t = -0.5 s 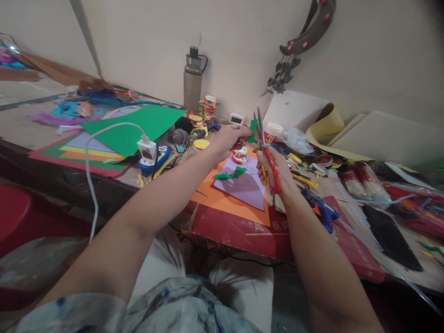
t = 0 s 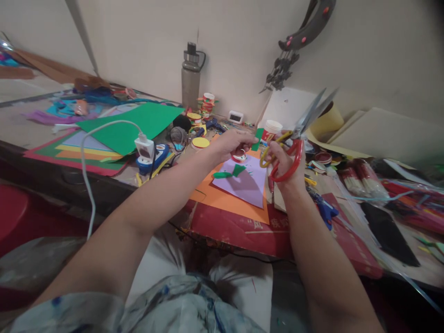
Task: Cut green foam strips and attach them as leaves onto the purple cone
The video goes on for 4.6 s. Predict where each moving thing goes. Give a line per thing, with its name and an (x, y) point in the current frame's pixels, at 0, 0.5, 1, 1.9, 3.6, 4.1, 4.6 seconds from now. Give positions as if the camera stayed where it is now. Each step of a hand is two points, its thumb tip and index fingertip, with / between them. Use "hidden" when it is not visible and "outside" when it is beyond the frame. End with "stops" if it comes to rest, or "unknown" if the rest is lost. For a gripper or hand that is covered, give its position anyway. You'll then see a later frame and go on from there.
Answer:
large scissors with red and yellow handles: (293, 141) (288, 142) (287, 142) (290, 141) (304, 139) (292, 142) (293, 143)
small green foam strip: (258, 137) (261, 151) (261, 152) (264, 151) (265, 143) stops
left hand: (257, 142)/(250, 143) (258, 156)/(254, 157) (259, 157)/(255, 157) (261, 155)/(257, 156) (263, 144)/(258, 153) (266, 148)/(264, 153) (267, 144)/(266, 145)
right hand: (268, 142)/(281, 137) (264, 146)/(277, 137) (263, 147)/(275, 138) (267, 145)/(277, 135) (276, 139)/(290, 133) (269, 145)/(283, 132) (267, 144)/(280, 130)

